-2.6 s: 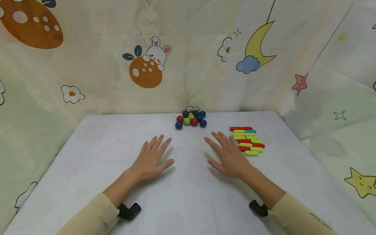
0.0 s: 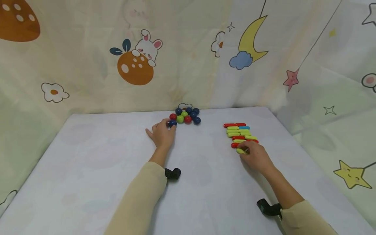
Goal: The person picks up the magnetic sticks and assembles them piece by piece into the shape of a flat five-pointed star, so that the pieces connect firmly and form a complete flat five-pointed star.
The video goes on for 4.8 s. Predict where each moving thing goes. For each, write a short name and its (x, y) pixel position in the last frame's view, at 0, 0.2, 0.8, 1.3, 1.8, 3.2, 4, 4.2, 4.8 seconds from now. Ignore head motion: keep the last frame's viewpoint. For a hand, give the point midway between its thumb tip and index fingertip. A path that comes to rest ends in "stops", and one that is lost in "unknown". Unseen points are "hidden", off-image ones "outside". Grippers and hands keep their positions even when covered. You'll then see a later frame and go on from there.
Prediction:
dark blue magnetic ball: (173, 123) (173, 125) (172, 131) (173, 137) (176, 143) stops
yellow-green magnetic stick: (242, 151) (241, 152) (231, 149) (221, 145) (207, 143) (187, 146) stops
left hand: (173, 122) (173, 124) (172, 131) (173, 137) (176, 143) stops
right hand: (241, 153) (239, 152) (230, 149) (220, 144) (205, 143) (185, 145) (191, 135) (197, 129) (201, 120)

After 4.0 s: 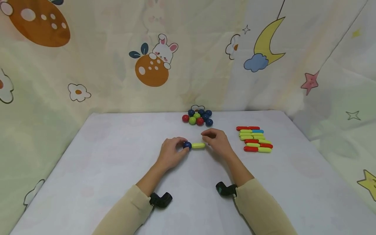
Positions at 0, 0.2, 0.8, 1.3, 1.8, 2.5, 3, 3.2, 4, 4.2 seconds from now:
dark blue magnetic ball: (209, 123) (209, 123) (209, 123) (209, 122) (210, 123) (211, 128) (210, 138) (210, 140) (207, 143) (207, 143)
right hand: (203, 136) (209, 130) (213, 121) (210, 122) (212, 122) (213, 127) (212, 136) (211, 139) (207, 142) (207, 142)

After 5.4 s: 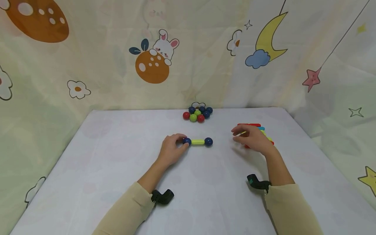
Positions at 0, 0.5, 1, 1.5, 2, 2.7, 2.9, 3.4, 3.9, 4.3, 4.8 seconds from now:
red magnetic stick: (252, 146) (252, 146) (250, 147) (250, 145) (247, 136) (229, 132) (223, 132) (214, 132) (213, 133) stops
right hand: (235, 136) (252, 142) (252, 148) (250, 148) (248, 135) (230, 129) (224, 128) (217, 128) (215, 129) (214, 130) (212, 131)

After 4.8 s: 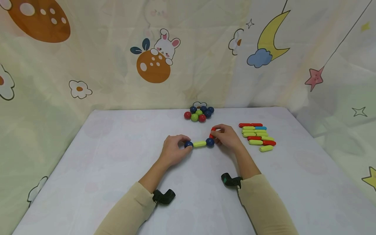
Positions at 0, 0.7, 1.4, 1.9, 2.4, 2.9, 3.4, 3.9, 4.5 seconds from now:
yellow-green magnetic stick: (200, 144) (193, 149) (191, 149) (191, 149) (191, 149) (191, 149) hidden hidden hidden
dark blue magnetic ball: (210, 142) (203, 146) (200, 147) stops
red magnetic stick: (212, 133) (204, 135) (199, 137) stops
red magnetic ball: (202, 118) (202, 118) (202, 118) (202, 118) (201, 120) (201, 121) (200, 126) (199, 128) (201, 129)
left hand: (192, 144) (196, 146) (200, 147) stops
right hand: (214, 131) (204, 134) (199, 135) (206, 121) (202, 120) (202, 120) (201, 124) (199, 127) (201, 128)

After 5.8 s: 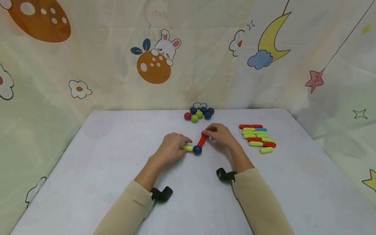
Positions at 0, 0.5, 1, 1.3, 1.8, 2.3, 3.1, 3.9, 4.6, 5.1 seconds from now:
red magnetic stick: (201, 140) (200, 144) (200, 144) (200, 144) (200, 144) (201, 145) (204, 149) stops
red magnetic ball: (205, 133) (209, 139) (208, 140) (208, 140) (208, 140) (209, 141) (212, 145) stops
yellow-green magnetic stick: (266, 150) (266, 150) (266, 150) (266, 150) (266, 150) (261, 150) (238, 136) (216, 132) (213, 135) (214, 138)
left hand: (190, 147) (187, 143) (196, 149) (196, 149) (196, 149) (196, 149) (198, 153) (199, 153) (199, 153) (197, 150)
right hand: (206, 132) (210, 138) (227, 137) (251, 142) (266, 151) (261, 151) (238, 134) (219, 128) (214, 132) (215, 135)

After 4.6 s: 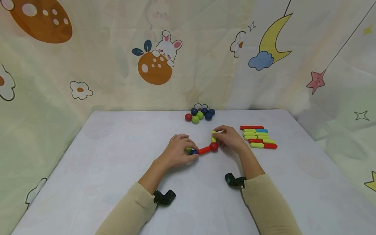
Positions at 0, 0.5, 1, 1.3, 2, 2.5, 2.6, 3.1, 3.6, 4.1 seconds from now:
yellow-green magnetic stick: (188, 149) (188, 147) (185, 142) (185, 142) (185, 143) (185, 142) (185, 142) (185, 142) hidden hidden
dark blue magnetic ball: (209, 116) (209, 116) (209, 116) (209, 116) (209, 116) (208, 117) (209, 117) (213, 120) (218, 128) (220, 133)
left hand: (200, 154) (198, 152) (191, 140) stops
right hand: (215, 134) (216, 136) (217, 139) (217, 139) (217, 123) (211, 118) (212, 117) (214, 119) (220, 126) (223, 131)

